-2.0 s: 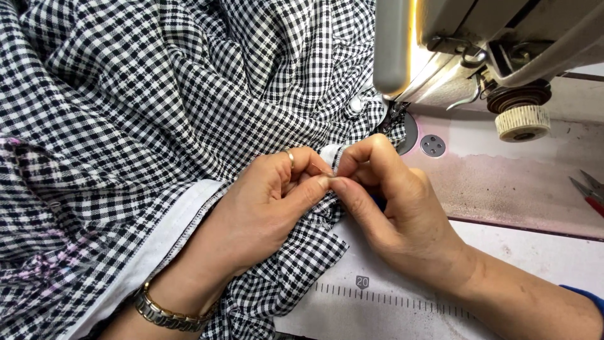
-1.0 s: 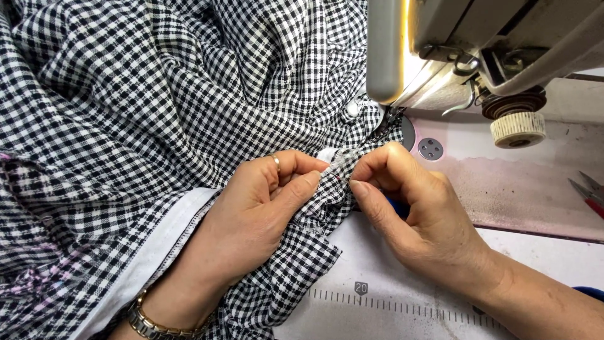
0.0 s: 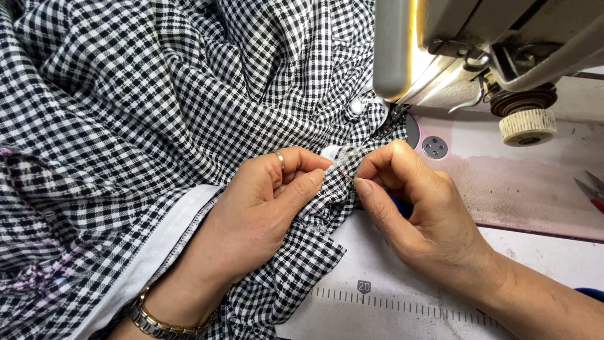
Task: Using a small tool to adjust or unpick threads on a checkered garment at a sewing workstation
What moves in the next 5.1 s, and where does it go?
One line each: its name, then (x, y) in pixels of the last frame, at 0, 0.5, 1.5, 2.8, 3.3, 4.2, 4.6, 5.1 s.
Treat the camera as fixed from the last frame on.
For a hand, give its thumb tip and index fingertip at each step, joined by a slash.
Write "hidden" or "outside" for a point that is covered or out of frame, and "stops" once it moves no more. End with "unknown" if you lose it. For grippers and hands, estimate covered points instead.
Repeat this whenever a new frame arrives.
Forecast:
blue-handled seam ripper: (400, 204) (399, 203) (396, 201) (412, 162) (400, 167) (404, 186) (406, 194) (405, 195)
left hand: (327, 173)/(342, 175) (325, 175)/(342, 174) (335, 189)/(339, 180) (334, 186)/(344, 190) (331, 188)/(345, 186) (334, 177)/(352, 178) stops
right hand: (360, 184)/(362, 187) (359, 185)/(361, 187) (354, 181)/(358, 184) (387, 165)/(395, 152) (381, 174)/(382, 166) (374, 178)/(374, 183) (366, 182)/(367, 183) (366, 179)/(367, 181)

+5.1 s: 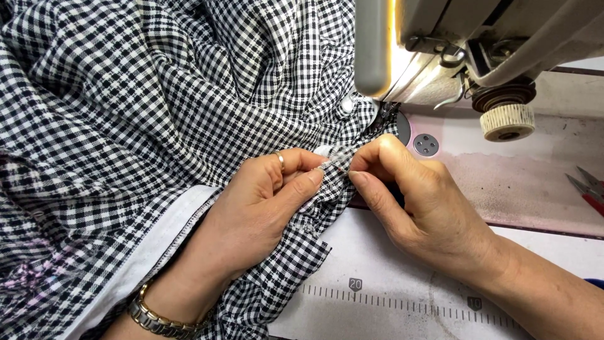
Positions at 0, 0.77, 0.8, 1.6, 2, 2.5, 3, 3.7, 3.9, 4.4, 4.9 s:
left hand: (325, 174)/(342, 172) (328, 167)/(338, 181) (327, 167)/(338, 181) (328, 161)/(331, 179) (328, 162)/(329, 184) (329, 162)/(328, 183) (328, 162)/(327, 183) (329, 162)/(328, 186) (328, 162)/(331, 184) stops
right hand: (356, 177)/(357, 179) (355, 176)/(359, 181) (355, 176)/(359, 181) (354, 178)/(358, 181) (368, 164)/(373, 167) (356, 178)/(363, 185) (354, 178)/(361, 186) stops

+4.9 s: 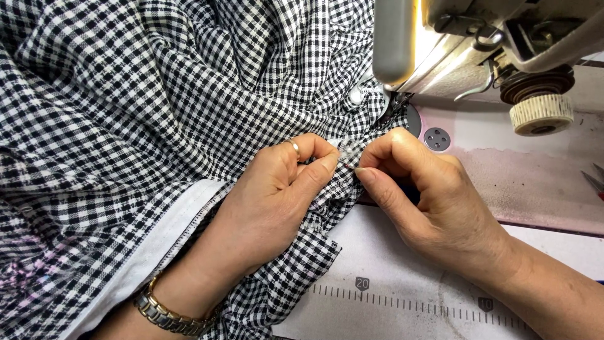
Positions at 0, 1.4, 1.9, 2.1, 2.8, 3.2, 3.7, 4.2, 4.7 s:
blue-handled seam ripper: (407, 191) hidden (416, 189) (415, 190) (415, 189) (415, 190) (414, 189) (398, 182) (428, 179)
left hand: (337, 157)/(341, 181) (339, 170)/(342, 185) (338, 162)/(346, 185) (337, 163)/(345, 183) (336, 163)/(345, 184) (339, 165)/(347, 183) (338, 166)/(346, 184) (344, 175)/(340, 181) (338, 174)/(337, 184)
right hand: (362, 173)/(366, 179) (366, 165)/(364, 173) (369, 169)/(365, 171) (368, 171)/(365, 172) (367, 170)/(363, 173) (367, 170)/(363, 173) (365, 170)/(363, 175) (358, 167)/(362, 173) (381, 155)/(373, 151)

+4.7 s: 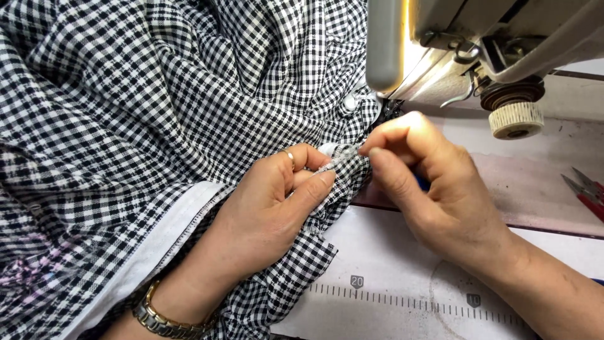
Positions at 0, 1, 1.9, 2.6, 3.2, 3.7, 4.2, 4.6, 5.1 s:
black and white checkered garment: (180, 131) (183, 129) (183, 129) (177, 129) (176, 128) (164, 130) (165, 119) (169, 121) (173, 125)
blue-handled seam ripper: (418, 180) (402, 192) (400, 190) (393, 176) (419, 156) (406, 169) (427, 174) (422, 165) (418, 163)
left hand: (333, 176)/(332, 186) (330, 170)/(333, 183) (332, 174)/(338, 187) (339, 181)/(340, 188) (340, 184)/(343, 193) (329, 184)/(328, 185) (343, 178)/(342, 166) (338, 157)/(347, 171) (336, 156)/(346, 172)
right hand: (374, 157)/(366, 154) (360, 173)/(352, 167) (356, 171)/(353, 173) (348, 184)/(346, 157) (378, 143)/(381, 151) (371, 163)/(369, 153) (384, 151)/(380, 158) (374, 161)/(362, 154) (373, 161)/(369, 160)

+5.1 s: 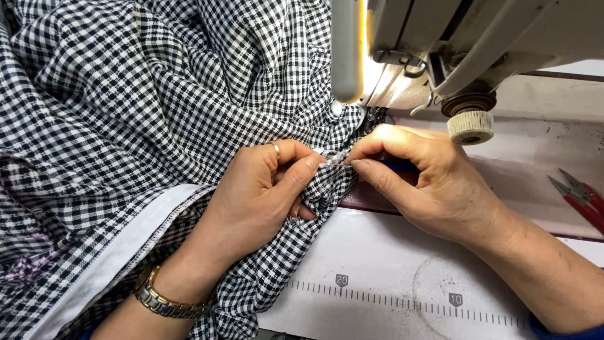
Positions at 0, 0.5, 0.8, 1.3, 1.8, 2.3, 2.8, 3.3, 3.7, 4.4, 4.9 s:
black and white checkered garment: (167, 134) (172, 136) (176, 137) (179, 138) (180, 138) (178, 138) (179, 137) (183, 137) (185, 138) stops
blue-handled seam ripper: (397, 166) (396, 184) (391, 189) (392, 190) (388, 190) (384, 192) (391, 187) (387, 191) stops
left hand: (321, 160)/(331, 175) (323, 168)/(325, 175) (321, 168)/(327, 173) (321, 170)/(323, 173) (321, 169)/(321, 175) (318, 167)/(318, 174) (319, 168)/(321, 171) (319, 167)/(325, 170) (320, 170)/(326, 172) (321, 170)/(323, 175) (322, 169)/(322, 176)
right hand: (355, 164)/(352, 163) (356, 171)/(348, 168) (353, 179)/(343, 176) (352, 179)/(342, 174) (351, 180)/(343, 174) (345, 182)/(336, 175) (352, 178)/(343, 169) (350, 182)/(339, 174) (351, 180)/(342, 172) (350, 183)/(339, 173) (350, 182)/(337, 173)

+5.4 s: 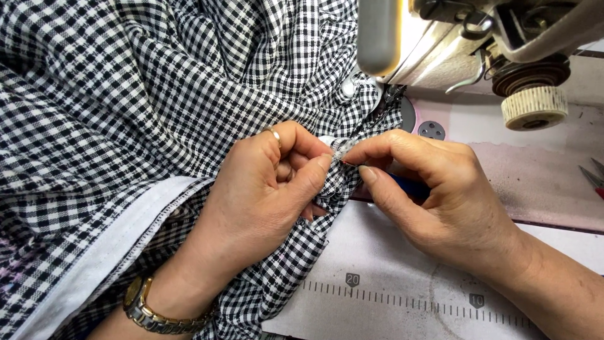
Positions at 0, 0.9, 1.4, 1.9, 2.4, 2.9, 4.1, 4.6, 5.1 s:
left hand: (330, 159)/(330, 164) (327, 154)/(333, 159) (333, 158)/(335, 161) (330, 159)/(335, 163) (336, 163)/(338, 163) (339, 173)/(343, 171) (333, 150)/(339, 166) (332, 150)/(336, 168) (335, 149)/(341, 171)
right hand: (364, 172)/(348, 162) (359, 173)/(348, 166) (361, 173)/(348, 165) (360, 174)/(346, 165) (356, 174)/(353, 166) (386, 150)/(385, 146) (363, 168)/(360, 166) (363, 167)/(360, 167) (368, 167)/(365, 162)

